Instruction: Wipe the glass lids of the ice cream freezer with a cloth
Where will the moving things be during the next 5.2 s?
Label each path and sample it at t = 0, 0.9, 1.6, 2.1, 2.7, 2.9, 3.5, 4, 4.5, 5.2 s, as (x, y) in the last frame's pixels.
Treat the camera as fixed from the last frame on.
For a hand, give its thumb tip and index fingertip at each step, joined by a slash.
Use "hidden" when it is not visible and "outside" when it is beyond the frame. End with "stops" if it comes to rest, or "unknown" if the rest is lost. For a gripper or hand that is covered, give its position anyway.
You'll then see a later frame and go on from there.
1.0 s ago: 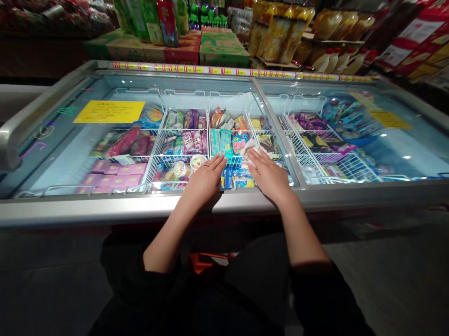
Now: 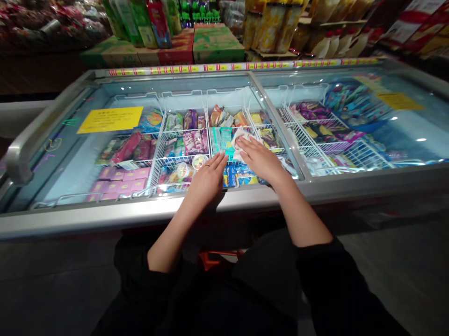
white cloth: (241, 141) (240, 141) (236, 128) (233, 124) (235, 118) (244, 120) (253, 119) (237, 108) (226, 107) (247, 109)
left hand: (218, 172)/(229, 158) (223, 151)/(227, 139) (225, 144)/(229, 132) stops
right hand: (241, 154)/(234, 142) (243, 154)/(234, 144) (240, 138)/(232, 130) (236, 135)/(230, 128) (235, 128)/(231, 120) (244, 132)/(240, 124) (249, 125)/(249, 119) (237, 115)/(236, 109) (229, 116)/(223, 110) (241, 116)/(241, 112)

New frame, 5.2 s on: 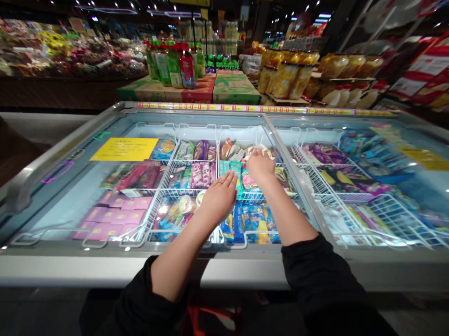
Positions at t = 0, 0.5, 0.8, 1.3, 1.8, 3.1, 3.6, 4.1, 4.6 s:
white cloth: (260, 151) (256, 153) (243, 149) (237, 147) (235, 146) (231, 140) (236, 134) (248, 132) (248, 131)
left hand: (235, 189)/(239, 176) (231, 181)/(232, 168) (230, 164)/(228, 153) (232, 164)/(230, 153) (231, 164)/(229, 154) (232, 165)/(230, 154) (231, 165)/(229, 154) (229, 159)/(229, 150) (231, 145)/(230, 137)
right hand: (253, 158)/(253, 152) (253, 160)/(254, 153) (243, 157)/(240, 149) (238, 155)/(235, 146) (236, 152)/(236, 142) (233, 147)/(229, 140) (236, 140)/(233, 134) (247, 138)/(245, 132) (248, 137)/(244, 131)

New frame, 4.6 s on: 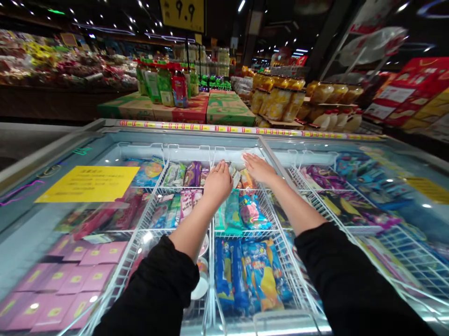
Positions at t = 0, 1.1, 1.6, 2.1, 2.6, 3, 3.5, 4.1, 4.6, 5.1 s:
white cloth: (246, 156) (243, 151) (233, 150) (229, 147) (232, 142) (238, 142) (235, 141) (235, 137) (230, 139) (230, 140)
left hand: (229, 175)/(227, 164) (230, 177)/(227, 164) (229, 177)/(227, 164) (230, 177)/(227, 165) (227, 169)/(226, 158) (228, 159)/(225, 152) (229, 159)/(226, 152) (229, 161)/(226, 152) (229, 160)/(225, 151) (231, 161)/(231, 151)
right hand: (246, 164)/(242, 156) (243, 159)/(240, 152) (236, 158)/(230, 151) (231, 152)/(227, 146) (233, 147)/(231, 142) (238, 147)/(235, 142) (233, 146)/(231, 141) (233, 141)/(234, 137) (229, 145)/(227, 140) (230, 145)/(227, 141)

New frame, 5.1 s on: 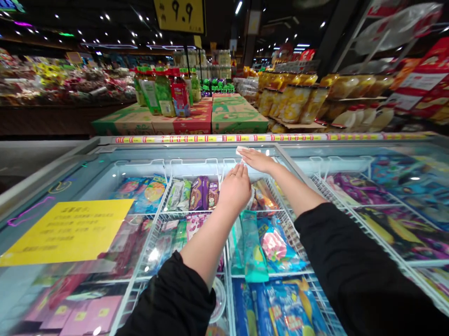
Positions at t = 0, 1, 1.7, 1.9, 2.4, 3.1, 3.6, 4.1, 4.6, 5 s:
white cloth: (241, 151) (258, 147) (250, 149) (248, 157) (245, 163) (259, 171) (255, 174) (256, 173) (255, 183) (272, 181)
left hand: (245, 180)/(244, 167) (246, 179)/(243, 170) (245, 180)/(244, 170) (246, 180)/(244, 170) (245, 179)/(244, 170) (245, 181)/(244, 170) (245, 180)/(243, 170) (244, 179)/(244, 172) (243, 217)/(245, 201) (245, 248)/(245, 226)
right hand: (241, 157)/(236, 151) (254, 151)/(254, 145) (251, 155)/(247, 149) (252, 164)/(243, 157) (254, 169)/(240, 164) (268, 181)/(253, 174) (267, 184)/(253, 176) (265, 184)/(251, 177) (264, 192)/(251, 183) (274, 188)/(262, 177)

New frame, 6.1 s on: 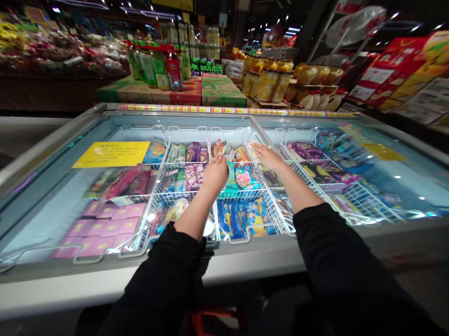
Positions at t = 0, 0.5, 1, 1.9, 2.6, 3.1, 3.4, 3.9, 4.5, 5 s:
white cloth: (253, 147) (237, 157) (239, 160) (251, 168) (252, 172) (258, 186) (246, 211) (246, 215) (251, 229) (257, 262)
left hand: (223, 166)/(225, 157) (223, 169)/(226, 160) (223, 169)/(224, 159) (226, 181)/(228, 171) (232, 198)/(233, 183) (232, 215)/(235, 197) (232, 214)/(237, 196) (232, 214)/(237, 196) (236, 219)/(241, 204) (240, 232)/(244, 214)
right hand: (255, 153)/(246, 147) (242, 168)/(232, 159) (242, 173)/(233, 162) (255, 180)/(245, 171) (256, 183)/(246, 171) (265, 200)/(253, 185) (257, 225)/(237, 215) (254, 228)/(236, 216) (258, 245)/(237, 232) (266, 270)/(242, 254)

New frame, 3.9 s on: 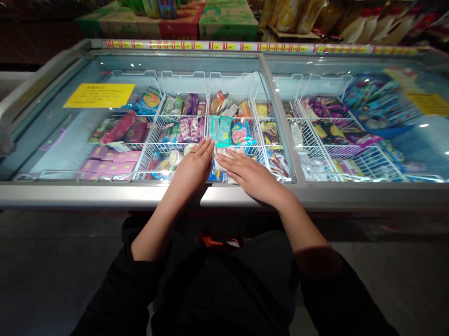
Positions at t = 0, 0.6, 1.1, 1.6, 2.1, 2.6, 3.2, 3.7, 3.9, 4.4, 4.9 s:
white cloth: (222, 159) (223, 170) (222, 195) (235, 191) (257, 174) (276, 168) (268, 157) (269, 145) (273, 157) (266, 145) (265, 126)
left hand: (209, 158)/(218, 142) (212, 162)/(221, 150) (214, 173)/(221, 159) (224, 179)/(228, 164) (238, 180)/(241, 164) (241, 181)/(243, 165) (253, 169)/(257, 152) (252, 169)/(255, 153) (251, 169)/(255, 152) (250, 169)/(253, 154) (256, 133)/(258, 120)
right hand: (228, 171)/(211, 158) (228, 184)/(209, 171) (229, 202)/(209, 188) (245, 199)/(230, 182) (265, 188)/(252, 173) (276, 182)/(265, 167) (274, 176)/(262, 157) (275, 161)/(263, 144) (280, 169)/(265, 155) (272, 153)/(258, 143) (270, 137)/(257, 127)

